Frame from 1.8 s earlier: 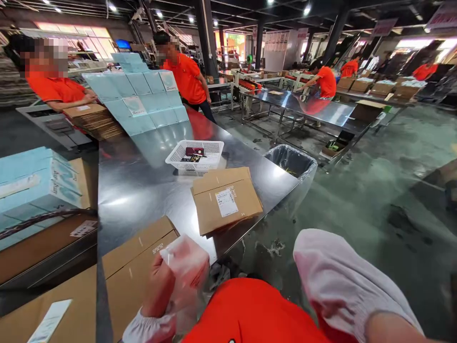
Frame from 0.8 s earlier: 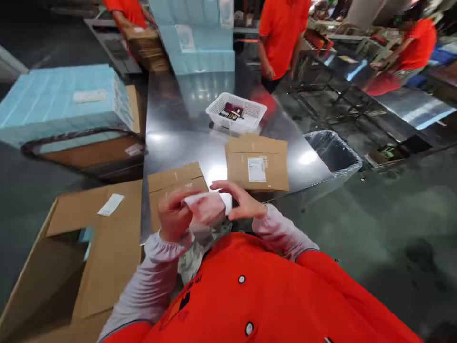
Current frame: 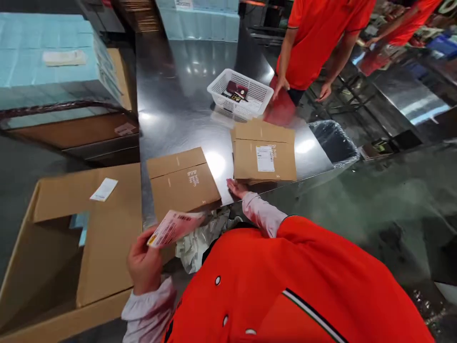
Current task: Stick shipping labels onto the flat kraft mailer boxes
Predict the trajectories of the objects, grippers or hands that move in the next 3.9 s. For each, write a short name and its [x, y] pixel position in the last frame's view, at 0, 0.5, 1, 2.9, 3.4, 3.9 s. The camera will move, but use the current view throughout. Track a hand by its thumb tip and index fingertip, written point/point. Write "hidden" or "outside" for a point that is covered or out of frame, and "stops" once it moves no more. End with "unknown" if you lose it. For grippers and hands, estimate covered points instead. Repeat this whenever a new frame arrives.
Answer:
strip of shipping labels: [174, 228] [174, 230] [184, 209] [192, 238] [174, 211] [155, 183]
left hand: [165, 234]/[160, 229] [166, 233]/[162, 226] [169, 211]/[171, 203] [188, 241]/[193, 239] unknown
right hand: [223, 183]/[222, 190] [239, 157]/[237, 158] [190, 211]/[186, 208] [176, 195]/[171, 181] [205, 186]/[211, 178] [210, 182]/[218, 171]

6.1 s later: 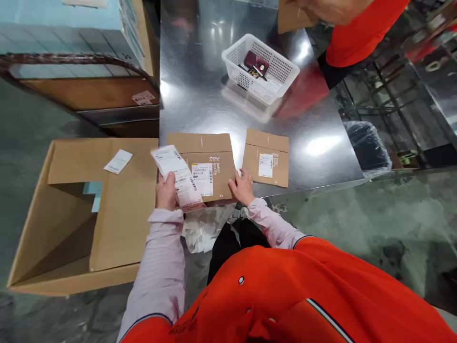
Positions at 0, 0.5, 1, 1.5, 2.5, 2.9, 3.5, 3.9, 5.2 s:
strip of shipping labels: [178, 176] [221, 188] [212, 206] [211, 205] [197, 179] [190, 166] [213, 197] [210, 205] [182, 185]
flat kraft mailer box: [202, 168] [273, 158] [273, 158] [273, 158] [273, 158] [273, 158] hidden hidden hidden
flat kraft mailer box: hidden [205, 165] [205, 165] [205, 165] [201, 168] [226, 156] [274, 158] stops
flat kraft mailer box: hidden hidden hidden hidden hidden hidden [207, 167] [207, 167] [222, 148]
left hand: [176, 169]/[179, 171] [222, 196]/[221, 193] [208, 200]/[208, 201] [218, 217]/[217, 212] unknown
right hand: [230, 178]/[234, 169] [243, 192]/[241, 176] [208, 193]/[208, 193] [205, 163]/[208, 161] [222, 156]/[237, 149] [259, 154]/[264, 146] [212, 203]/[210, 191] [205, 189]/[208, 189] [257, 165]/[256, 160]

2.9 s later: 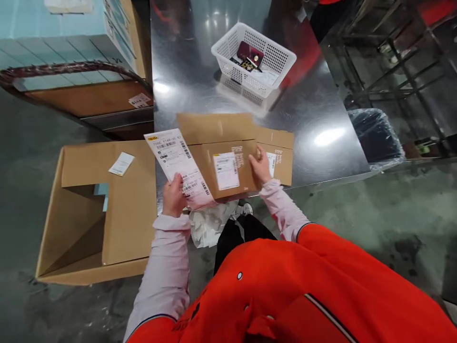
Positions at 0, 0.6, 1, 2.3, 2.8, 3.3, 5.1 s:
strip of shipping labels: [179, 169] [202, 198] [202, 206] [173, 188] [216, 180] [201, 202] [182, 179]
flat kraft mailer box: [220, 155] [270, 155] [270, 155] [270, 155] hidden hidden hidden
flat kraft mailer box: hidden [201, 168] [201, 168] [213, 149] [268, 153] stops
flat kraft mailer box: hidden hidden hidden [195, 170] [195, 170] [195, 170] [204, 169]
left hand: [179, 172]/[185, 175] [196, 193]/[196, 194] [203, 199]/[201, 198] [162, 178]/[177, 177] [213, 195]/[212, 192] [197, 195]/[197, 205] [181, 180]/[182, 181]
right hand: [250, 153]/[256, 143] [201, 205]/[200, 192] [196, 190]/[200, 190] [249, 165]/[249, 159] [213, 196]/[213, 186] [197, 192]/[199, 192] [225, 179]/[228, 175]

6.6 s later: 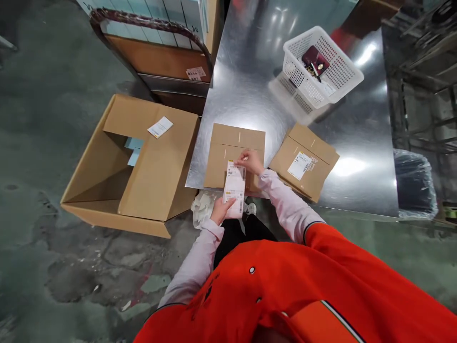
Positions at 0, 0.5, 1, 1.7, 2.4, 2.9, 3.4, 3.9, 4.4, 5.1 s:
strip of shipping labels: [234, 191] [213, 183] [219, 150] [241, 191] [225, 194] [206, 175] [216, 156] [240, 183] [221, 188] [217, 190]
flat kraft mailer box: [235, 156] [235, 156] [241, 148] [307, 163] [307, 163] [307, 163] [307, 163] hidden hidden hidden
flat kraft mailer box: hidden hidden hidden [233, 157] [233, 157] [233, 157] [255, 149] [311, 164] stops
left hand: [238, 198]/[235, 196] [212, 185]/[213, 188] [221, 154]/[222, 156] [240, 188]/[237, 187] [225, 203]/[224, 203] [205, 176]/[206, 178] [211, 160]/[214, 159] [235, 189]/[232, 181] [215, 188]/[213, 185] [216, 201]/[217, 199]
right hand: [234, 163]/[239, 163] [226, 201]/[222, 193] [274, 174]/[277, 166] [239, 190]/[238, 184] [233, 153]/[238, 148] [239, 189]/[239, 180] [293, 175]/[294, 168] [239, 192]/[237, 185] [219, 189]/[222, 180] [220, 159]/[225, 163]

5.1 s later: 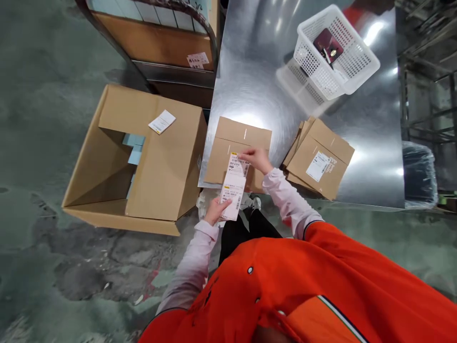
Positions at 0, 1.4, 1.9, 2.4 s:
strip of shipping labels: [233, 189] hidden [352, 266] [328, 273]
flat kraft mailer box: [238, 153] [297, 146] [324, 160] [324, 160]
right hand: [235, 156]/[239, 160] [328, 177]/[334, 168] [357, 270]/[355, 254] [337, 274]/[329, 267]

